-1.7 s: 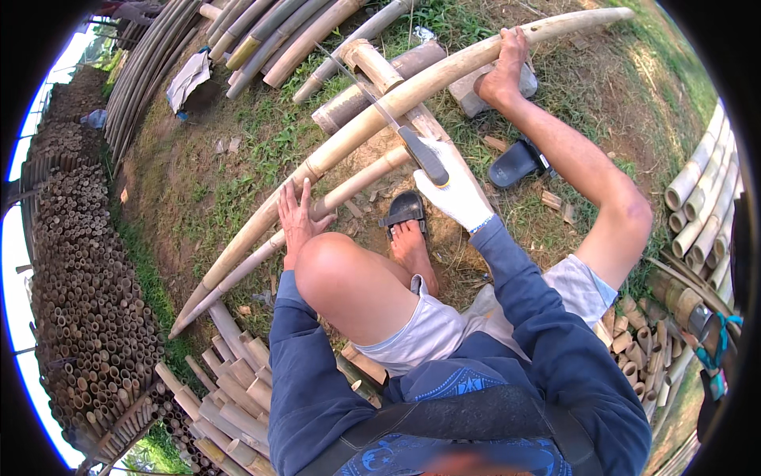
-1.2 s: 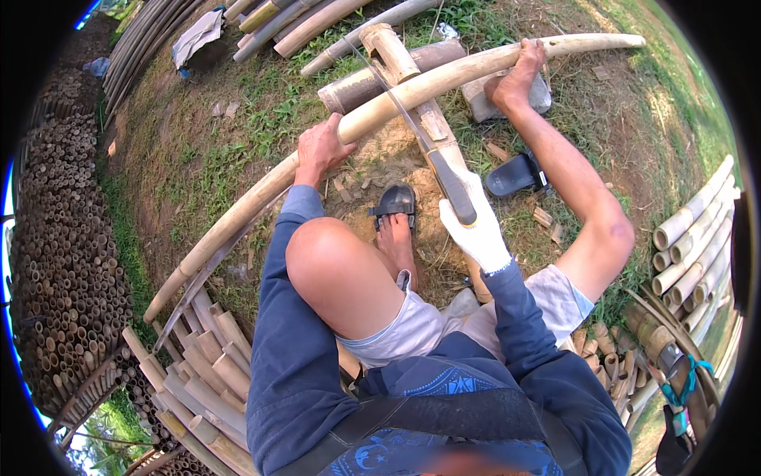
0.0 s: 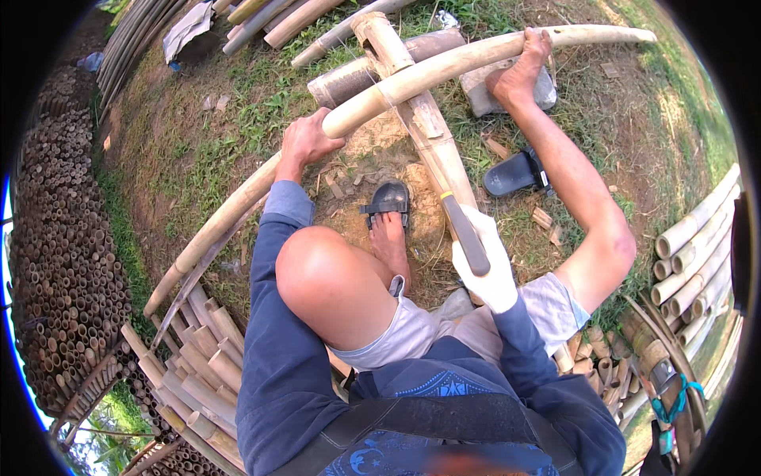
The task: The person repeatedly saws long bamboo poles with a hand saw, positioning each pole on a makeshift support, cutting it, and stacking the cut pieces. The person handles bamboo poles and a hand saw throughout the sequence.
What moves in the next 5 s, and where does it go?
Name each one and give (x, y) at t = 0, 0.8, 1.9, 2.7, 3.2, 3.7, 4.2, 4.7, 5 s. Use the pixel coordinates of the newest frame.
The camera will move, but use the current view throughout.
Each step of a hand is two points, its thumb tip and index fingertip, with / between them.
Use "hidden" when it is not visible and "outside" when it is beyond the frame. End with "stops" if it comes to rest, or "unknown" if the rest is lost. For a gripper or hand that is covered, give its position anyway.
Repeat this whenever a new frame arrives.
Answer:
hand saw with yellow and black handle: (438, 184) (418, 137) (468, 180) (424, 148) (407, 108) (396, 79) (398, 85) (423, 139) (430, 159)
long tan bamboo pole: (347, 118) (347, 119) (378, 103) (355, 127) (357, 118) (357, 116) (366, 109) (359, 115) (352, 116)
left hand: (345, 136)/(333, 112) (349, 137)/(336, 113) (371, 120)/(358, 97) (355, 148)/(341, 127) (353, 134)/(337, 113) (355, 133)/(341, 108) (355, 134)/(340, 110) (351, 139)/(335, 115) (344, 138)/(331, 115)
right hand: (454, 239)/(461, 200) (440, 201)/(448, 163) (485, 255)/(496, 221) (448, 217)/(456, 181) (429, 167)/(436, 134) (414, 134)/(421, 105) (410, 139)/(418, 108) (443, 196)/(450, 163) (450, 215)/(457, 180)

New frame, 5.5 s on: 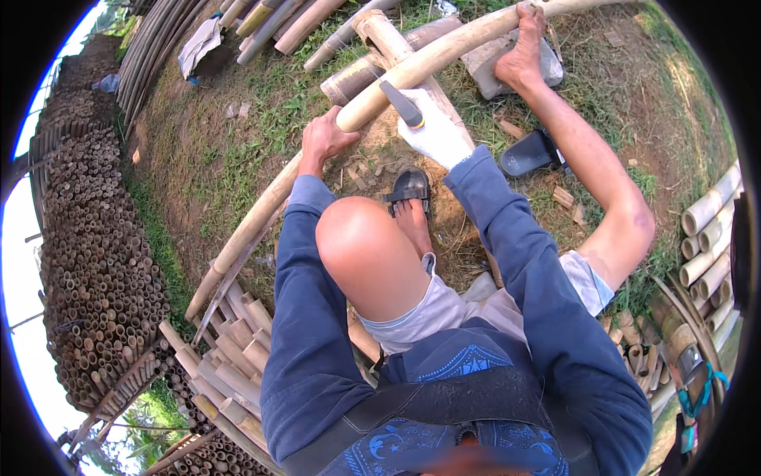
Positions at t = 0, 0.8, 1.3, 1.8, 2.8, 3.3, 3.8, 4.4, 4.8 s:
hand saw with yellow and black handle: (383, 86) (462, 200) (438, 154) (403, 106) (409, 113) (457, 181) (414, 132) (331, 182) (344, 210)
long tan bamboo pole: (359, 111) (352, 122) (356, 116) (371, 98) (364, 119) (359, 122) (335, 114) (272, 256) (277, 269)
left hand: (357, 136)/(342, 115) (352, 142)/(338, 121) (353, 138)/(336, 118) (387, 109)/(369, 92) (396, 119)/(379, 101) (387, 119)/(372, 102) (375, 120)/(359, 86) (390, 167)/(351, 126) (273, 251)/(282, 246)
right hand: (405, 129)/(407, 98) (491, 259)/(494, 225) (461, 209)/(463, 175) (423, 156)/(425, 124) (432, 160)/(433, 132) (486, 245)/(491, 212) (434, 191)/(434, 161) (439, 113)/(437, 99) (490, 34)/(514, 13)

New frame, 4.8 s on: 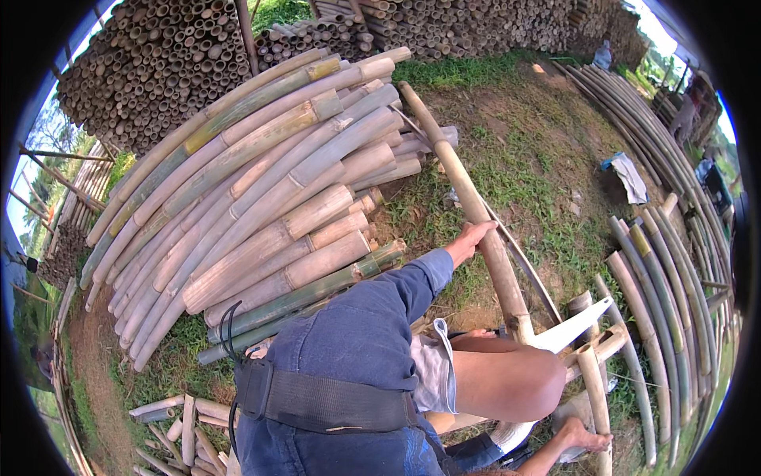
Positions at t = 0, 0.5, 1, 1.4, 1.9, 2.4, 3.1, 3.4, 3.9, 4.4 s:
long tan bamboo pole: (478, 220) (495, 211) (478, 153) (303, 145) (228, 101) (228, 101) hidden hidden hidden hidden
shorter pale bamboo piece: (598, 411) (598, 411) (598, 411) (598, 411) (598, 411) (598, 411) (598, 411) outside hidden hidden
left hand: (494, 223)/(488, 227) (521, 273)/(514, 262) (520, 195)/(495, 166) (321, 135)/(305, 137) (204, 93)/(201, 102) (408, 170)/(410, 162) (561, 343)/(584, 331) (556, 362)/(573, 351) (605, 426)/(611, 416) outside
right hand: (603, 418)/(612, 434) (602, 421)/(615, 435) (622, 407)/(615, 394) (600, 203)/(599, 200) (596, 298)/(597, 283) outside (394, 468)/(395, 471) (474, 475)/(478, 475) (624, 452)/(627, 428) unknown

